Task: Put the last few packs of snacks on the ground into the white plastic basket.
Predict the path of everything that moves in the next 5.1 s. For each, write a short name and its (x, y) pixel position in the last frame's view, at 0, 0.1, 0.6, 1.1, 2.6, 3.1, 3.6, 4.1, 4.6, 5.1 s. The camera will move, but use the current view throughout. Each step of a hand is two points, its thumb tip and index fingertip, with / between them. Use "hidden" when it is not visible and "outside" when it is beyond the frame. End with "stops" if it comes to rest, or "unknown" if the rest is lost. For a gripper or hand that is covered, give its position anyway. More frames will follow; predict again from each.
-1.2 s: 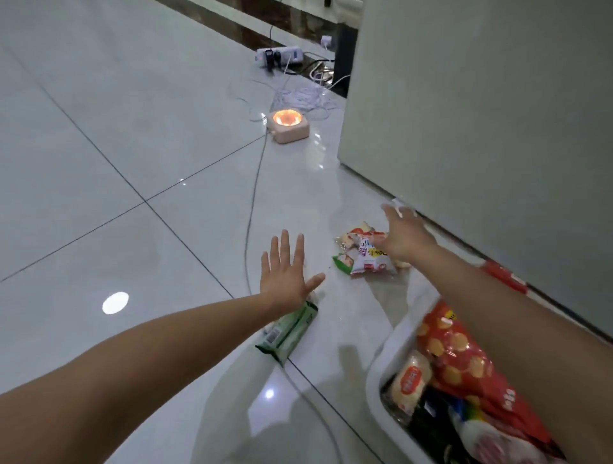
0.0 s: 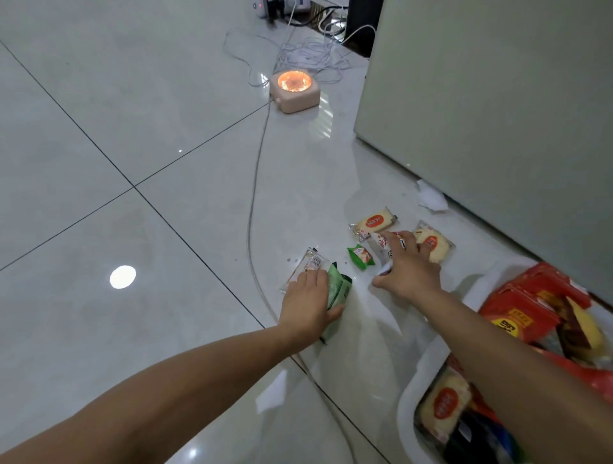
light green snack packs: (333, 292) (336, 289) (522, 309) (484, 406) (462, 408) stops
white printed snack bag: (385, 250) (389, 248) outside outside hidden hidden hidden outside stops
small clear-wrapped snack bar: (306, 266) (306, 266) (306, 266) (306, 266) (339, 231) (331, 237) (314, 256) (530, 301) (533, 349) (513, 356)
round rice cracker pack: (433, 243) (433, 243) (433, 243) (433, 243) (433, 243) (431, 250) (402, 265) outside outside hidden
left hand: (342, 298)/(326, 275) (342, 296)/(328, 278) (519, 296)/(506, 277) (511, 392)/(493, 351) (376, 249)/(340, 217) (368, 262)/(332, 222) (308, 273)/(297, 241) (509, 318)/(523, 258) (543, 360)/(511, 339) (387, 222)/(353, 181)
right hand: (376, 279)/(386, 232) (382, 272)/(388, 232) outside outside (387, 237)/(393, 216) (392, 243)/(385, 225) (390, 269)/(422, 251) outside outside (529, 217)/(559, 177)

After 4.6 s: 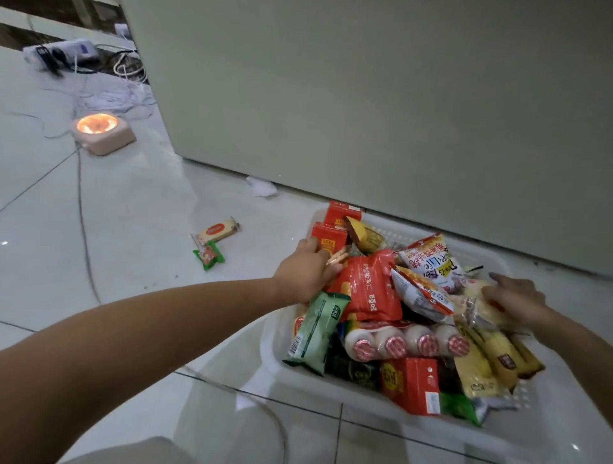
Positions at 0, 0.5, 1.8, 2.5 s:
small clear-wrapped snack bar: (336, 258) (328, 269) hidden hidden
oblong rice cracker pack: (216, 231) (216, 231) (243, 229) (525, 276)
small green candy packet: (208, 254) (208, 254) (225, 287) (351, 260)
left hand: (341, 261)/(328, 260) (207, 212)/(165, 190) (224, 289)/(219, 266) (353, 268)/(342, 255)
right hand: (476, 289)/(487, 274) (295, 171)/(302, 140) (260, 238)/(252, 215) (504, 295)/(529, 289)

